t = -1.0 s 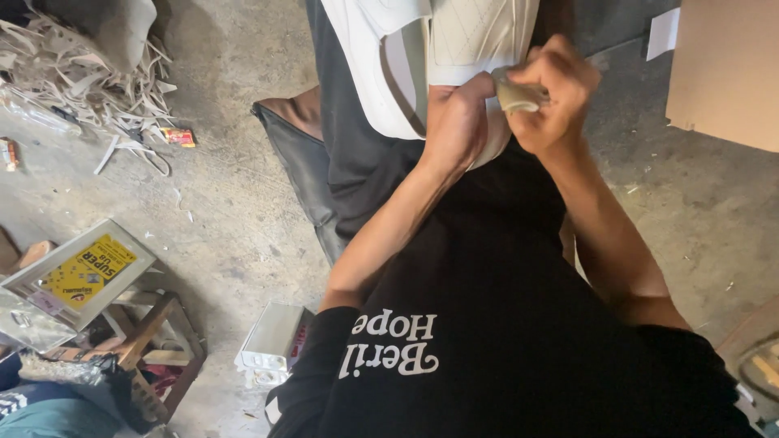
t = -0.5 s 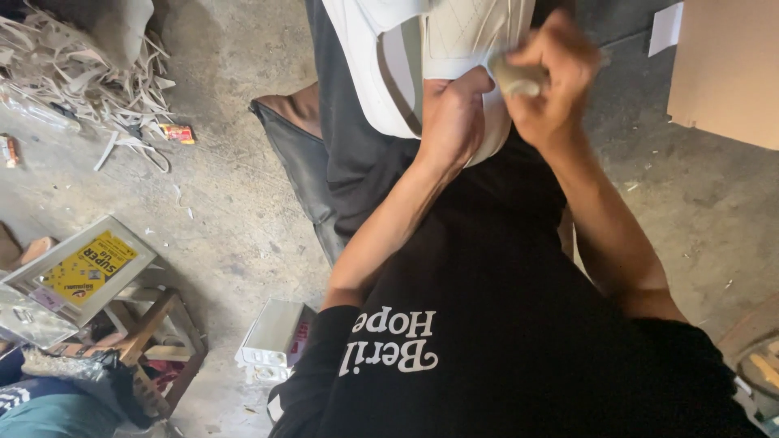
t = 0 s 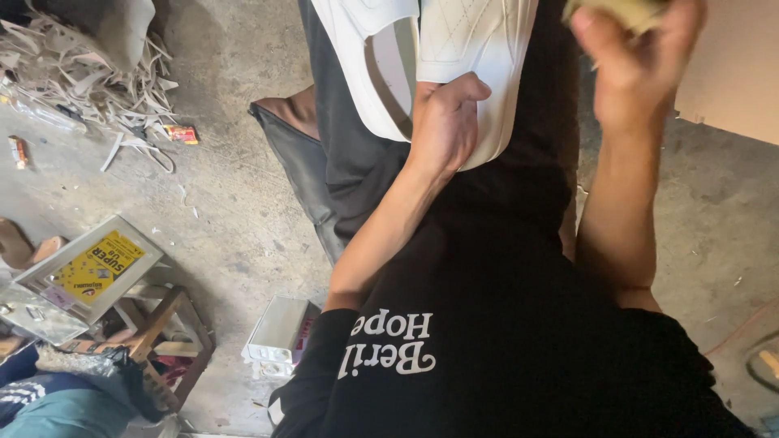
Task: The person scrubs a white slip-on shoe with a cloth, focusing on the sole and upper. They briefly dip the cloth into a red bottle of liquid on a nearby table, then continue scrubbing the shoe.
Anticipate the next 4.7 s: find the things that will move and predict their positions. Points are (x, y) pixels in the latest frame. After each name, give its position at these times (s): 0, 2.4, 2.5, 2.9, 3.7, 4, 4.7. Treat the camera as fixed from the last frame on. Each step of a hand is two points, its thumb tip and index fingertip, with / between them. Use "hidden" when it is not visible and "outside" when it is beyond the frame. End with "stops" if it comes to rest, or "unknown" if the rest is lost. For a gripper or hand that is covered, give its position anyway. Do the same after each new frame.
white quilted slip-on shoe: (475, 55) (488, 57) (494, 63) (527, 100) (486, 100) (484, 98) (545, 127)
tan cloth: hidden (668, 4) (656, 16) (672, 142) (633, 179) (581, 190) (724, 44)
left hand: (486, 90)/(479, 19) (485, 123)/(475, 31) (476, 131)/(458, 71) (430, 117)/(472, 81) (377, 126)/(445, 85) (387, 131)/(438, 87) (414, 165)/(488, 137)

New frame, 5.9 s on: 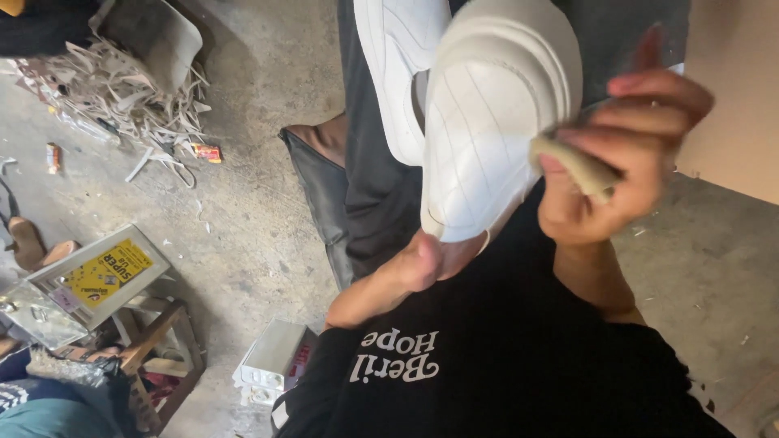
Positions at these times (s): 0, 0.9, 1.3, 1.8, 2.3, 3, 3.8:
white quilted slip-on shoe: (493, 128) (495, 129) (475, 126) (489, 107) (486, 113) (449, 74) (486, 61)
tan cloth: (575, 164) (621, 204) (604, 138) (675, 184) (648, 82) (518, 152) outside
left hand: (438, 240)/(515, 187) (381, 226)/(461, 175) (441, 259)/(481, 178) (377, 162)/(457, 116) (382, 180)/(465, 131) (351, 153)/(475, 90) (338, 105)/(474, 51)
right hand: (544, 151)/(572, 135) (595, 200)/(614, 183) (570, 126)/(592, 99) (638, 179)/(653, 146) (613, 73)/(616, 53) (497, 119)/(522, 116) outside

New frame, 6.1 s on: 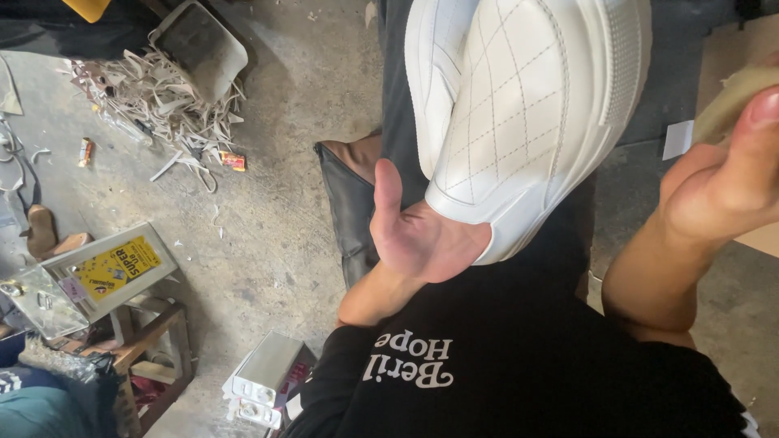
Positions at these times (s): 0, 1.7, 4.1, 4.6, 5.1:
white quilted slip-on shoe: (536, 116) (556, 132) (528, 155) (482, 158) (464, 150)
tan cloth: (734, 100) (724, 39) outside (702, 83) (561, 160)
left hand: (382, 165)/(496, 141) (432, 174)/(518, 147) (554, 290)/(534, 191) (508, 250)/(549, 280) (559, 272)/(538, 167)
right hand: outside/(715, 136) outside/(758, 71) outside/(746, 36) (710, 92)/(702, 85) (551, 165)/(548, 148)

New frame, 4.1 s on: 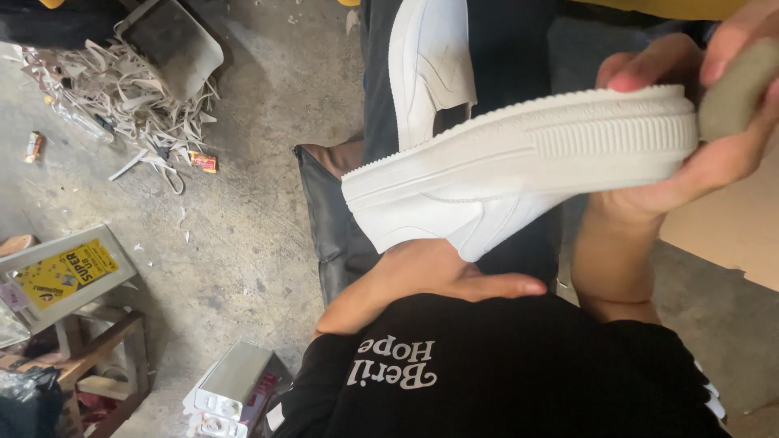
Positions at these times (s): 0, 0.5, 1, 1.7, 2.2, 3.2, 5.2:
white quilted slip-on shoe: (511, 164) (462, 166) (449, 158) (556, 97) (561, 94) (527, 125) (527, 125)
tan cloth: (738, 91) (669, 104) (542, 170) (645, 159) (644, 158) (604, 114) (573, 102)
left hand: (531, 295)/(514, 199) (486, 257)/(525, 286) (537, 278)/(517, 176) (388, 78)/(501, 43) (399, 65)/(533, 41) (495, 166)/(504, 124) unknown
right hand: (759, 120)/(710, 64) (677, 113)/(668, 106) (533, 174)/(529, 158) (645, 151)/(648, 149) (645, 150)/(650, 148) (622, 115)/(608, 103) (600, 103)/(601, 96)

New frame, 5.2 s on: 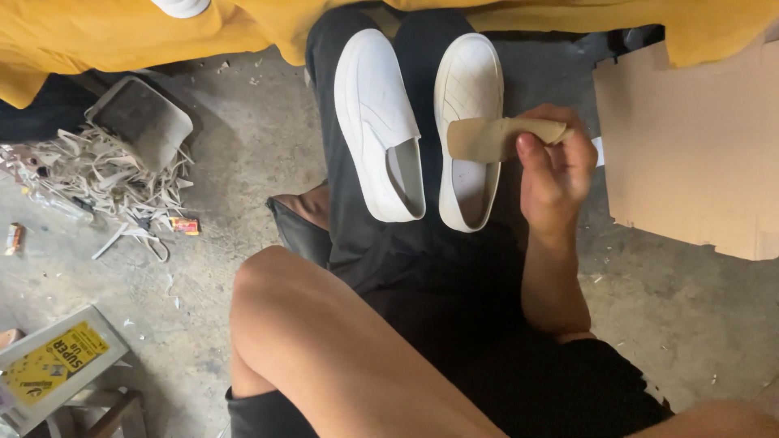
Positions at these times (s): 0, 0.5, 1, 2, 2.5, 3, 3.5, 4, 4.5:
tan cloth: (502, 136) (510, 142) (518, 121) (523, 117) (618, 81) (637, 117) (656, 97) (650, 95) (642, 96)
right hand: (524, 134)/(523, 127) (536, 145)/(537, 134) (557, 150)/(552, 132) (559, 103)/(572, 74) (634, 80)/(644, 43) (643, 119)/(642, 101) (661, 97)/(663, 81) (650, 95)/(661, 79) (646, 96)/(656, 82)

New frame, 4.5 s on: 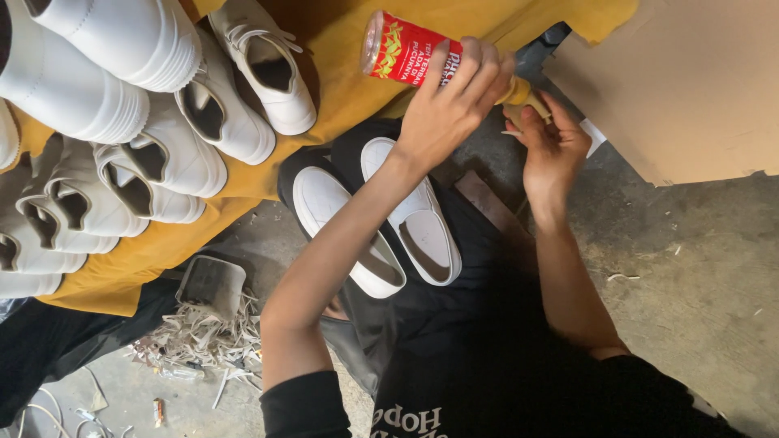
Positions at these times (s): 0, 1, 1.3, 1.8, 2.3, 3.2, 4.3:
tan cloth: (527, 107) (528, 106) (538, 101) (528, 106) (523, 110) (468, 164) (523, 119)
red-labeled plastic bottle: (438, 61) (437, 63) (440, 71) (436, 71) (435, 75) outside hidden
left hand: (493, 76)/(502, 51) (490, 78)/(504, 49) (487, 93)/(504, 57) (481, 86)/(497, 58) (473, 88)/(495, 58) outside (347, 227)/(338, 204)
right hand: (525, 108)/(535, 89) (530, 109)/(539, 93) (538, 108)/(548, 90) (527, 111)/(534, 92) (522, 114)/(529, 95) (472, 162)/(477, 156) (528, 139)/(535, 115)

